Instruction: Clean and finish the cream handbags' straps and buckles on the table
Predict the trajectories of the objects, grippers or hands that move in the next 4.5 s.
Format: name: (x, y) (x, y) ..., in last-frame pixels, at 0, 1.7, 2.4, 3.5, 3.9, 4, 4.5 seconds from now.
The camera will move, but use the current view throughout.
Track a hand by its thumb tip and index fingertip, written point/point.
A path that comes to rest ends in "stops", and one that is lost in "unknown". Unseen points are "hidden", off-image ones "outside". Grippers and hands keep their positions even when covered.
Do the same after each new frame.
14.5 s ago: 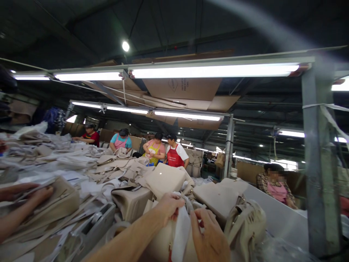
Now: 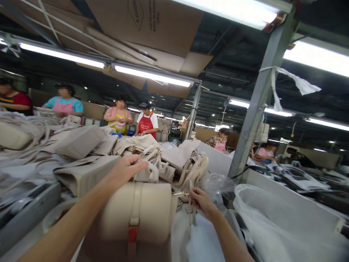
cream flap handbag with gold clasp: (134, 226) (127, 215) (130, 229) (131, 238) stops
cream strap tag with gold emblem: (188, 196) (155, 206) (135, 234) (138, 194) (141, 190) (138, 191) (136, 189)
left hand: (149, 162)/(138, 171) (143, 175)/(144, 174) (149, 189)/(155, 193) (133, 212)/(134, 201) (137, 205)/(138, 204) (137, 207)/(140, 201) (143, 209)/(141, 199)
right hand: (187, 190)/(190, 195) (148, 208)/(148, 223) (137, 210)/(132, 224) (136, 207)/(133, 198) (145, 204)/(143, 193) (141, 208)/(141, 195) (137, 203)/(140, 195)

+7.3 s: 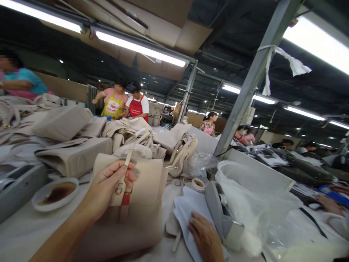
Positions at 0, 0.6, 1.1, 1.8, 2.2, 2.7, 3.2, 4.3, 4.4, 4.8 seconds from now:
cream strap tag with gold emblem: (119, 189) (122, 186) (119, 173) (121, 197) (121, 194) (126, 192) (129, 189) hidden hidden hidden
white tissue sheet: (194, 218) (172, 217) (124, 215) (118, 200) (117, 195) (101, 207) (121, 193) (95, 199) (99, 195) (99, 191)
left hand: (130, 167)/(133, 167) (136, 175)/(137, 172) (127, 193)/(132, 174) (124, 188)/(116, 187) (124, 183)/(118, 191) (104, 162)/(113, 178) (130, 168)/(131, 167) (127, 160)/(121, 162) (127, 159)/(121, 163) (123, 169)/(128, 166)

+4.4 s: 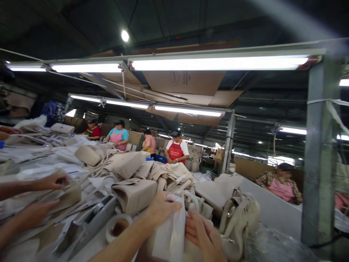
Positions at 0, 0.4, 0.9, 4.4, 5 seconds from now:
white tissue sheet: (172, 231) (171, 229) (176, 232) (175, 241) (174, 242)
left hand: (184, 207)/(178, 209) (182, 215)/(183, 215) (179, 218)/(177, 226) (179, 216)/(177, 220) (181, 215)/(177, 216)
right hand: (192, 213)/(181, 218) (178, 198)/(180, 209) (182, 204)/(182, 211) (182, 244)/(184, 229) unknown

